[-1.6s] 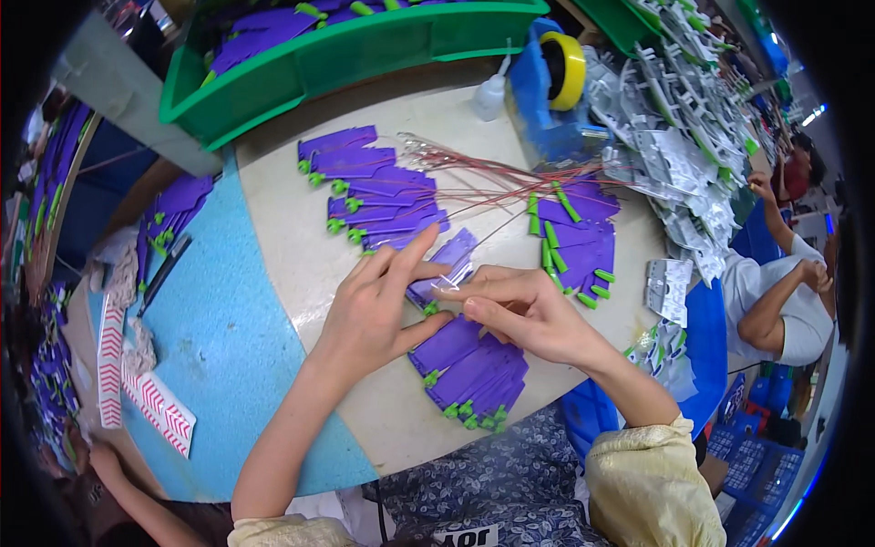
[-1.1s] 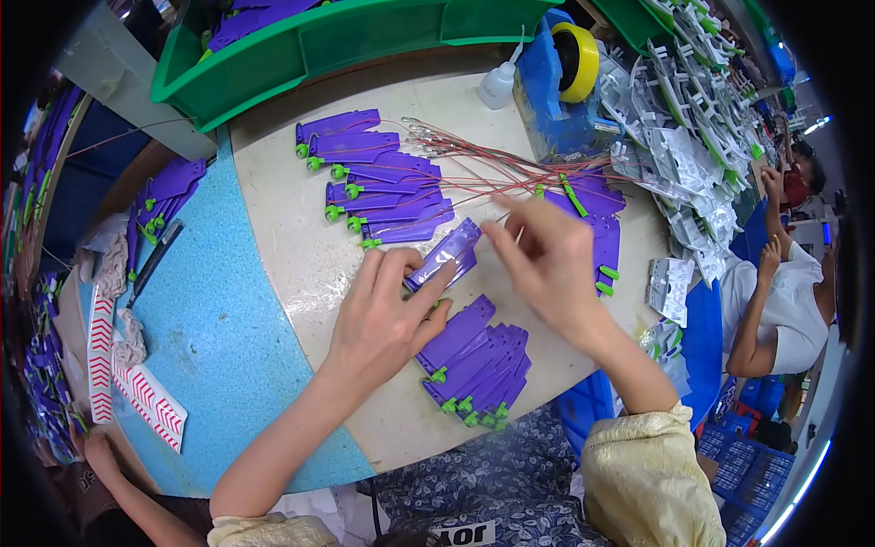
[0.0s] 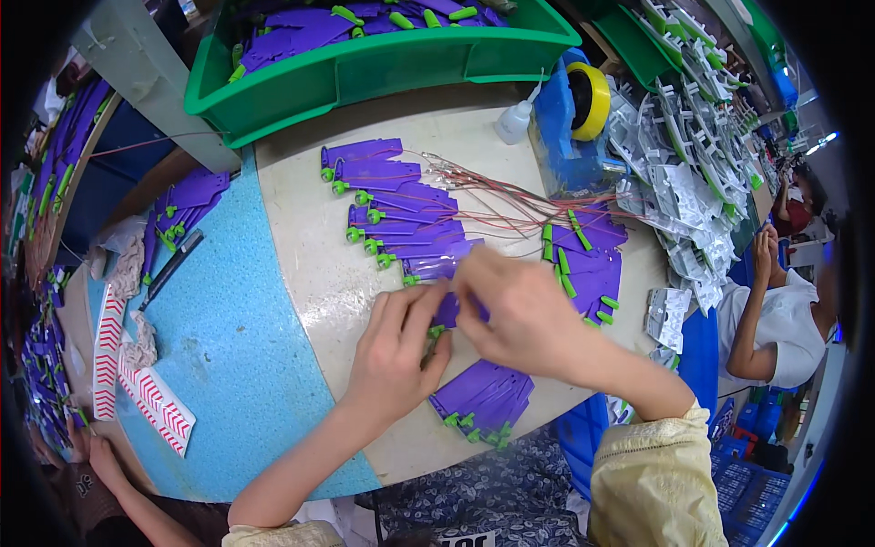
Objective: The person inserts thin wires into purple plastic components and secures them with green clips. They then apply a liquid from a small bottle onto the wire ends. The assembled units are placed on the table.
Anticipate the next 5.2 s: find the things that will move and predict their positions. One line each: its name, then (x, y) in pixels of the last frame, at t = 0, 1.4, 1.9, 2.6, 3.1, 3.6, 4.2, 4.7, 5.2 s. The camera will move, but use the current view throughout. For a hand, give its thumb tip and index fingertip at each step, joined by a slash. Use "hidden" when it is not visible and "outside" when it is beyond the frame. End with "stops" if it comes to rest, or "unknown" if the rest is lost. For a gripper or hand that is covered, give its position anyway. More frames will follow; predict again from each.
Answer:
purple plastic piece with green clip: (451, 309) (470, 292) (474, 286) (472, 289) (442, 310) (445, 276) stops
purple plastic piece with green clip: hidden (460, 382) (460, 382) (460, 382) (460, 382) (465, 348) (460, 326) (470, 315) (456, 322)
thin red wire: (481, 258) (481, 281) (504, 235) (503, 242) hidden hidden hidden hidden hidden
thin red wire: hidden hidden hidden hidden hidden hidden hidden (472, 330) (479, 310)
left hand: (440, 337)/(442, 289) (458, 340)/(440, 323) (460, 346)/(427, 331) (459, 333)/(459, 303) (456, 327)/(438, 276) (438, 361)/(452, 345) (459, 342)/(457, 284) (459, 343)/(449, 300) (461, 339)/(451, 306)
right hand: (455, 294)/(462, 280) (494, 276)/(498, 269) (608, 169)/(609, 192) (484, 313)/(477, 297) (459, 290)/(460, 289) (436, 144)/(443, 141) (461, 316)/(467, 311) (478, 334)/(465, 325) (467, 328)/(454, 323)

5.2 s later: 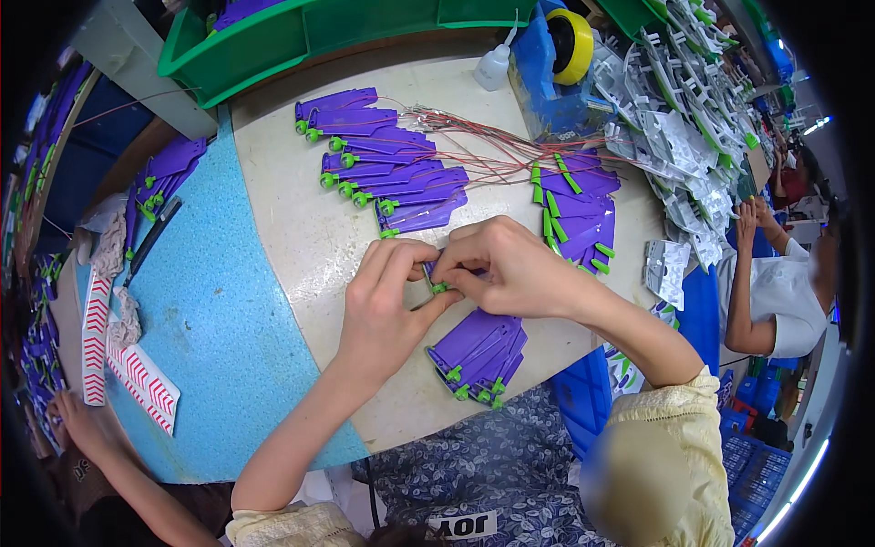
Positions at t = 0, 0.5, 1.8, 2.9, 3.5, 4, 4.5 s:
purple plastic piece with green clip: (440, 272) (456, 242) (445, 240) (426, 215) stops
purple plastic piece with green clip: hidden (460, 333) (460, 333) (433, 257) (451, 267) (447, 253) (440, 245)
thin red wire: (464, 259) (470, 237) (486, 208) hidden hidden hidden hidden
thin red wire: hidden hidden hidden (473, 200) (462, 283) (464, 274) (448, 246)
left hand: (448, 292)/(434, 256) (453, 301)/(440, 279) (445, 293)/(454, 246) (426, 295)/(428, 250) (443, 295)/(430, 234) (447, 289)/(426, 240) (444, 292)/(421, 272)
right hand: (453, 279)/(439, 275) (479, 227)/(480, 216) (490, 228)/(487, 208) (452, 175)/(462, 170) (457, 282)/(456, 276) (454, 285)/(443, 271) (459, 245)/(462, 244)

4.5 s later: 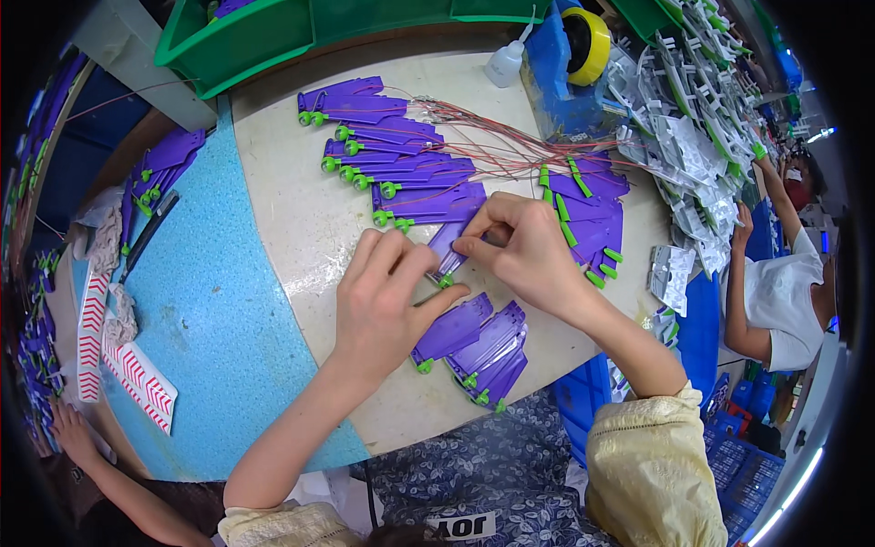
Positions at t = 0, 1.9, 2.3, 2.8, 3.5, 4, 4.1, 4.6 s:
purple plastic piece with green clip: (450, 246) (446, 252) (449, 235) (417, 204) stops
purple plastic piece with green clip: (453, 330) (453, 330) (453, 330) (453, 330) (446, 223) (451, 267) (450, 262) (454, 238)
thin red wire: hidden hidden hidden hidden hidden hidden (462, 278) (461, 245)
left hand: (452, 293)/(430, 273) (460, 288)/(444, 216) (434, 259)/(425, 226) (424, 296)/(416, 254) (424, 264)/(427, 232) (451, 290)/(429, 231) (453, 290)/(428, 233) (457, 295)/(434, 278)
right hand: (469, 246)/(472, 245) (463, 244)/(463, 240) (463, 157)/(463, 150) (544, 140)/(544, 109) (455, 99)/(458, 90) (453, 268)/(451, 258) (458, 280)/(450, 272) (462, 248)/(470, 248)

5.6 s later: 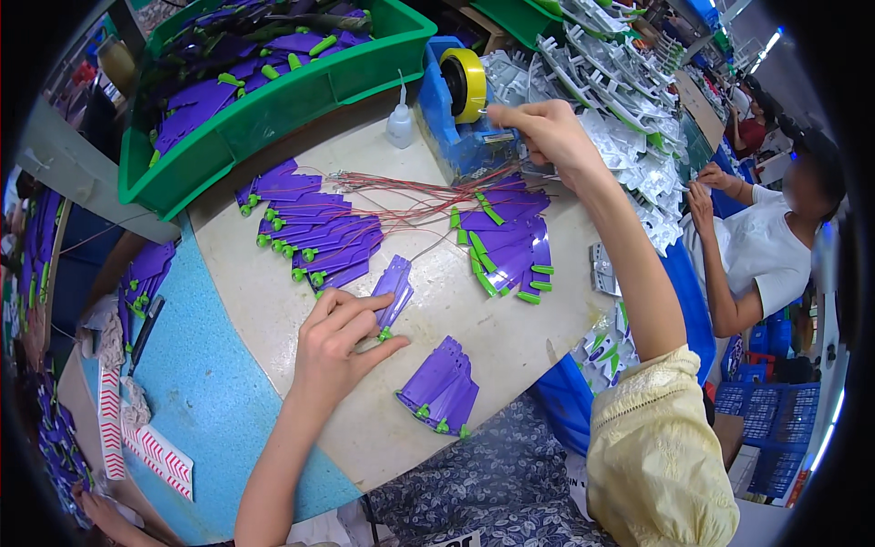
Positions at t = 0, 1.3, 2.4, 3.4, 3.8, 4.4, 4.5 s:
purple plastic piece with green clip: (391, 290) (387, 294) (366, 281) stops
purple plastic piece with green clip: (428, 373) (428, 373) (388, 334) (406, 325) (398, 328) (409, 316) (405, 315)
thin red wire: (429, 248) (425, 248) (409, 265) stops
thin red wire: hidden hidden hidden (411, 332) (505, 318) (410, 341) (406, 339)
left hand: (399, 344)/(366, 339) (395, 337)/(387, 308) (395, 358)/(373, 311) (393, 350)/(381, 324) (402, 351)/(376, 316) stops
right hand: (492, 110)/(503, 131) (424, 274)/(420, 259) (398, 328)/(396, 322) (455, 347)/(444, 329) (390, 328)/(391, 318) (408, 342)/(399, 337) (400, 337)/(392, 332)

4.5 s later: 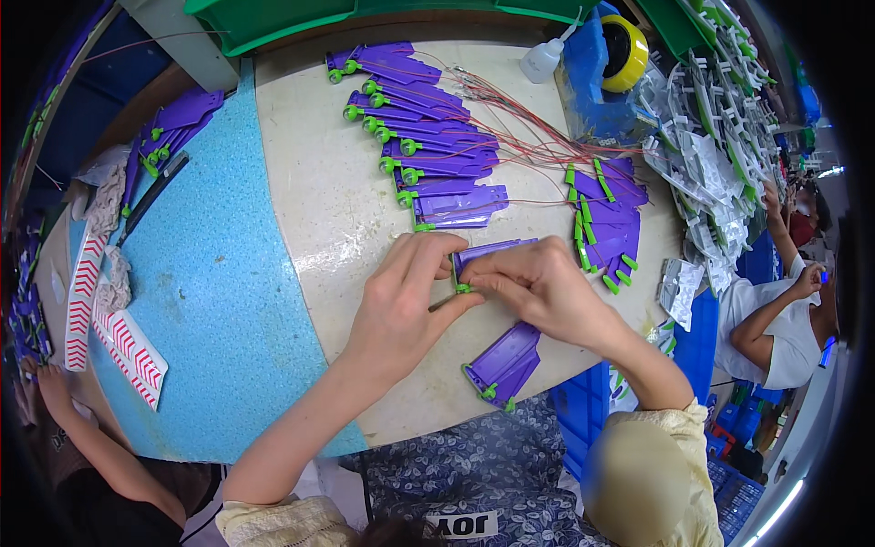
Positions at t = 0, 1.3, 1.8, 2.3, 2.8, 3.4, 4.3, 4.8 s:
purple plastic piece with green clip: (488, 257) (489, 240) (488, 243) (484, 238) (463, 218) stops
purple plastic piece with green clip: (502, 354) (502, 354) (502, 354) (502, 354) (486, 353) (480, 296) (480, 271) (488, 250)
thin red wire: (481, 284) (536, 193) (536, 197) (528, 200) hidden hidden hidden hidden
thin red wire: hidden hidden hidden hidden hidden hidden (596, 294) (508, 248)
left hand: (468, 297)/(460, 247) (467, 309)/(443, 286) (470, 294)/(481, 220) (455, 288)/(477, 245) (463, 378)/(479, 353) (433, 331)/(458, 309) (472, 304)/(467, 250) (478, 309)/(469, 289)
right hand: (476, 281)/(466, 272) (642, 107)/(636, 129) (493, 285)/(474, 268) (522, 138)/(519, 121) (417, 87)/(424, 83) (449, 48)/(463, 22) (485, 300)/(474, 288) (510, 252)/(519, 250)

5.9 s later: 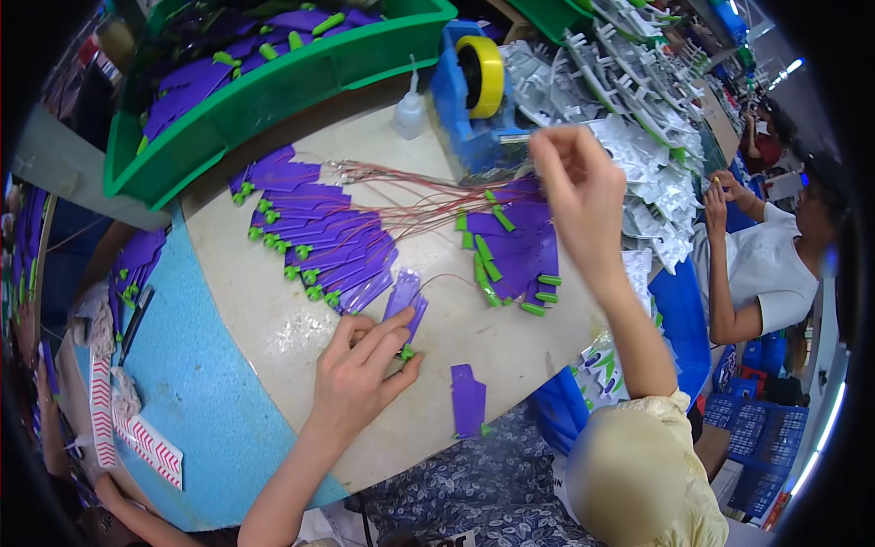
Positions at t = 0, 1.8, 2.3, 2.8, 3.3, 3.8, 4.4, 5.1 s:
purple plastic piece with green clip: (468, 401) (477, 402) (466, 390) (455, 376) (396, 348) (397, 335) (394, 343) (389, 339)
purple plastic piece with green clip: hidden hidden hidden outside (469, 350) (469, 350) hidden hidden
thin red wire: (444, 276) hidden hidden hidden (459, 286) stops
left hand: (417, 358)/(396, 355) (470, 425)/(443, 385) (448, 400)/(439, 374) (450, 401)/(450, 374) (398, 363)/(402, 335) (401, 354)/(408, 323) (404, 358)/(383, 306) (411, 360)/(382, 317)
right hand: (514, 160)/(526, 157) outside (371, 2)/(372, 8) outside (477, 291)/(473, 277) (365, 144)/(366, 139) (408, 343)/(410, 337) (421, 356)/(405, 345)

